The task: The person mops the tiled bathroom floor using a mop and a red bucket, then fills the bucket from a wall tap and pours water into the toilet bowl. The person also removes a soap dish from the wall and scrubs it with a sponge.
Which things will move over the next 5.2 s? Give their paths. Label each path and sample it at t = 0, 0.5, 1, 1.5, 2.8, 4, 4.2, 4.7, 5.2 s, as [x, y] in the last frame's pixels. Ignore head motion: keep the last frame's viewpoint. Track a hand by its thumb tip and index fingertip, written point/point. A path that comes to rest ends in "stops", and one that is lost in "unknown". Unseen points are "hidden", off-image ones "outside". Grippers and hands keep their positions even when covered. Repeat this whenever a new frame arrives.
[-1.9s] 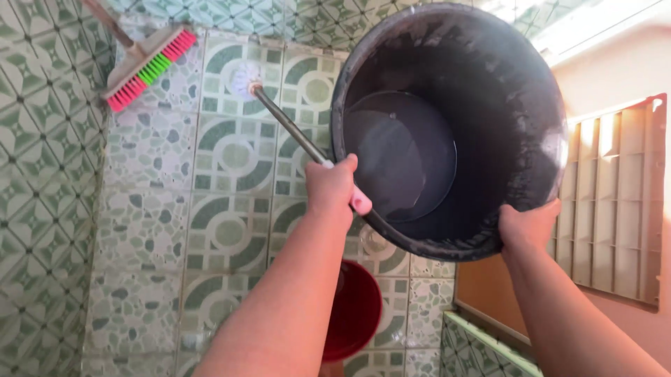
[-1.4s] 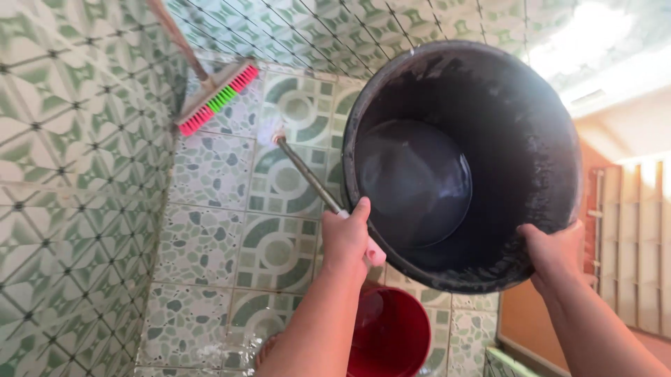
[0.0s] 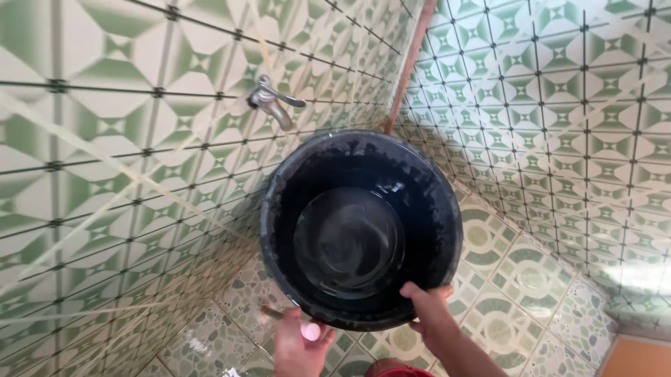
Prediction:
toilet brush with pink grip: [286, 318] [299, 310] [297, 302] [285, 309] [260, 347] outside outside outside outside
metal tap lever: [283, 96] [296, 98] [305, 74] [296, 73] hidden hidden hidden hidden hidden
left hand: [300, 311]/[299, 308] [310, 312]/[314, 301] [315, 319]/[309, 306] [291, 303]/[297, 297] [253, 361]/[265, 347] outside outside outside outside
right hand: [406, 286]/[430, 286] [290, 111]/[293, 99] [291, 75]/[312, 79] [306, 138]/[303, 140] unknown

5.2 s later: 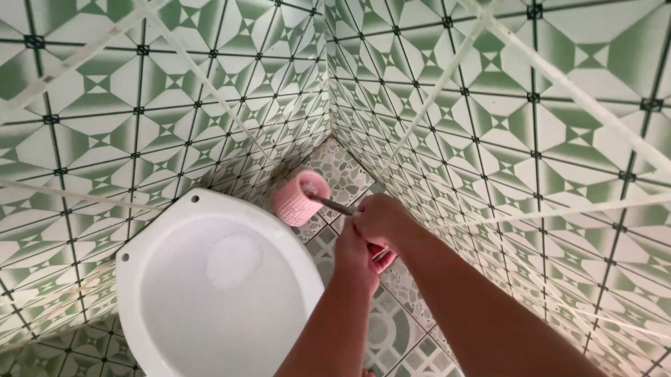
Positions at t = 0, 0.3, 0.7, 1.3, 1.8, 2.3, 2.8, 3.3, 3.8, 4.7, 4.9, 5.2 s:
toilet brush with pink grip: [342, 208] [344, 211] [329, 209] [336, 208] [355, 158] [322, 106] stops
pink toilet brush holder: [301, 198] [303, 199] [290, 194] [318, 197] [328, 154] [331, 161] stops
left hand: [360, 219]/[374, 221] [360, 215]/[374, 214] [347, 220]/[352, 220] [357, 215]/[363, 218] [357, 221]/[369, 221] [363, 210]/[373, 210] [437, 264]/[439, 267] outside outside outside outside outside
right hand: [356, 222]/[355, 218] [356, 217]/[355, 216] [344, 224]/[340, 218] [352, 232]/[354, 232] [371, 160]/[373, 167] [346, 26]/[351, 35] [487, 232]/[480, 263] outside outside outside outside outside

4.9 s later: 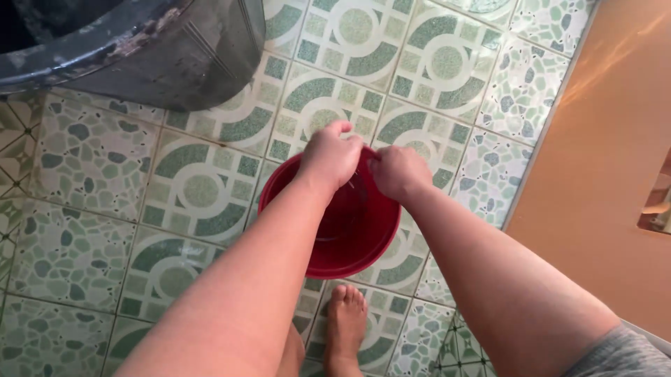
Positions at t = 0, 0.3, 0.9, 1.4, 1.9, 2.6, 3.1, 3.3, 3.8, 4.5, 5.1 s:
red plastic pail: [333, 213] [401, 48] hidden outside outside hidden hidden hidden hidden outside hidden
left hand: [355, 139]/[352, 129] [343, 112]/[343, 89] outside outside/[66, 34] outside unknown
right hand: [374, 163]/[375, 164] [461, 106]/[455, 96] unknown

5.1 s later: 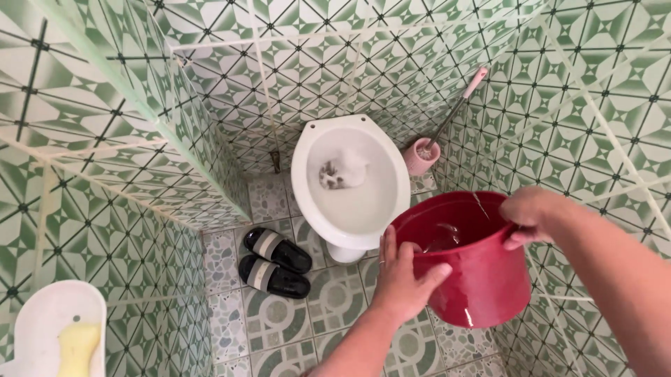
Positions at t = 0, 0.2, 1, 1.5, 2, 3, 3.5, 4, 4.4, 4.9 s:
red plastic pail: [461, 257] [460, 229] [497, 291] outside outside outside outside outside [524, 355] [475, 233]
left hand: [448, 262]/[423, 249] [419, 216]/[415, 236] [520, 304]/[482, 306] outside outside outside outside outside [437, 304]/[431, 305] [399, 260]/[398, 267]
right hand: [504, 216]/[499, 223] [482, 171]/[481, 186] [567, 254]/[543, 273] outside outside outside outside unknown

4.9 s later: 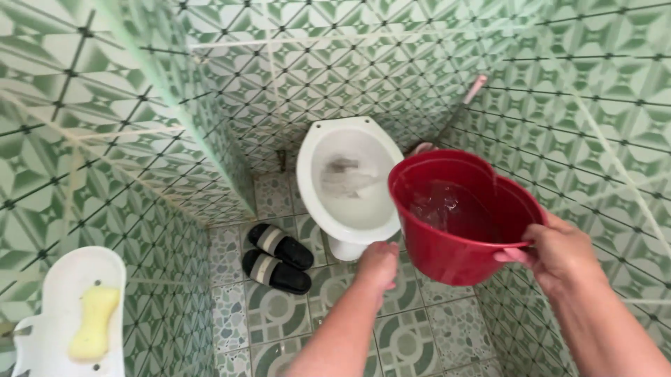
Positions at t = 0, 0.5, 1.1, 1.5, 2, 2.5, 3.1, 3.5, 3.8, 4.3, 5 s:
red plastic pail: [464, 216] [369, 160] [359, 117] [344, 132] [301, 133] [305, 139] [268, 203] [250, 190] [276, 193] [266, 168] [261, 197]
left hand: [394, 244]/[394, 252] [353, 211]/[356, 218] [341, 212]/[352, 216] [348, 222]/[356, 221] [327, 220]/[337, 218] [302, 198]/[311, 199] [247, 248]/[251, 248] [235, 240]/[241, 235] [245, 253]/[253, 255] [225, 199]/[233, 207] [247, 233]/[251, 237]
right hand: [519, 238]/[517, 211] [408, 138]/[386, 125] [400, 97]/[390, 80] [368, 91]/[352, 95] [343, 114]/[332, 109] [341, 106]/[330, 102] [258, 141]/[267, 145] [280, 150]/[276, 152] [306, 142]/[296, 153] [297, 127]/[291, 129] [274, 159]/[265, 155]

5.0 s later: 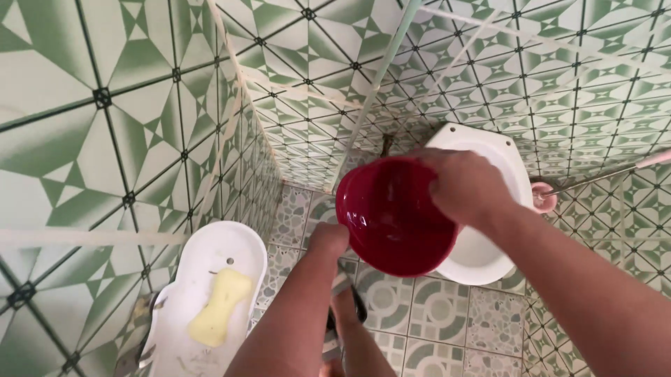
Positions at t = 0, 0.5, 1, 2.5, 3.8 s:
red plastic pail: [398, 216] [381, 224] [385, 199] outside outside
left hand: [346, 230]/[342, 230] [318, 245]/[316, 250] [312, 228]/[311, 235] outside outside
right hand: [437, 183]/[419, 168] [383, 258]/[361, 238] [393, 238]/[364, 211] outside outside

